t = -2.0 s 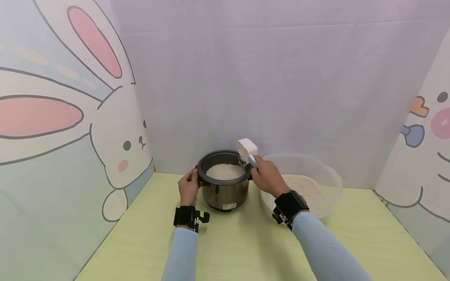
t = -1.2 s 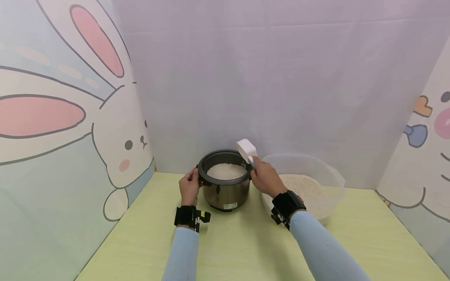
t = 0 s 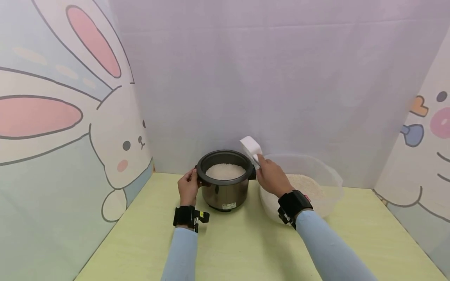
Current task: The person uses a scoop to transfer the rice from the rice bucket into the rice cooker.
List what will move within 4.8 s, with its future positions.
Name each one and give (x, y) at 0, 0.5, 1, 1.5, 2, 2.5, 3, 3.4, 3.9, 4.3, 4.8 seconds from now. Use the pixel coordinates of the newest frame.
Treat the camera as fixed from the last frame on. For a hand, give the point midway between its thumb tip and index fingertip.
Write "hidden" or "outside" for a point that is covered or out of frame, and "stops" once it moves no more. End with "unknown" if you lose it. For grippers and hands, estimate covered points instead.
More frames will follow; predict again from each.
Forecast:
white rice scoop with blue-grey handle: (252, 148) (275, 150) (295, 163) (304, 174) (305, 180) (306, 184) (306, 188) (303, 189) (296, 189) (290, 188) (283, 189)
right hand: (261, 161) (282, 163) (301, 177) (312, 185) (315, 190) (318, 190) (317, 192) (315, 192) unknown

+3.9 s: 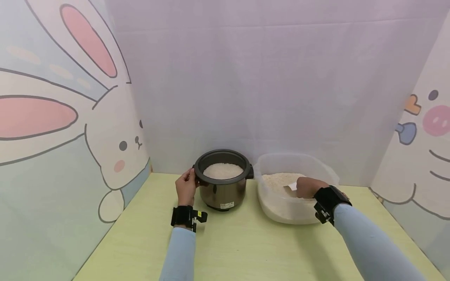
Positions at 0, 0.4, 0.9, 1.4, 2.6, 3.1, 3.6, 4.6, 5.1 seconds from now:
white rice scoop with blue-grey handle: (294, 188) (288, 187) (280, 188) (278, 187) (274, 182) (273, 177) (276, 172) (277, 159) (260, 148)

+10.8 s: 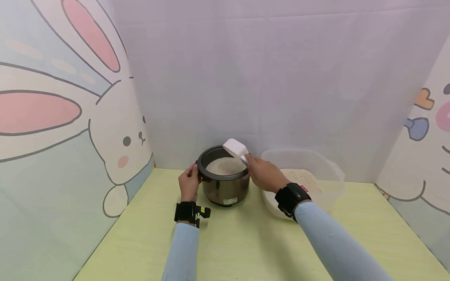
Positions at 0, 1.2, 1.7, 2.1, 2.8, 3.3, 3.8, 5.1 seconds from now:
white rice scoop with blue-grey handle: (236, 150) (289, 155) (298, 162) (305, 168) (298, 176) (291, 179) (287, 180) (279, 181)
right hand: (250, 162) (298, 165) (306, 175) (310, 183) (307, 185) (301, 186) (294, 185) (289, 183)

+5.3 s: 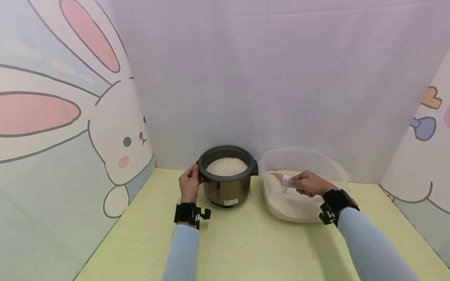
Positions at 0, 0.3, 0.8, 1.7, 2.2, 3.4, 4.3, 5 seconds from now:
white rice scoop with blue-grey handle: (281, 182) (279, 179) (279, 174) (286, 160) (284, 148) (257, 141) (251, 141) (243, 139)
right hand: (292, 183) (293, 180) (295, 177) (303, 167) (297, 155) (267, 153) (258, 150) (251, 148)

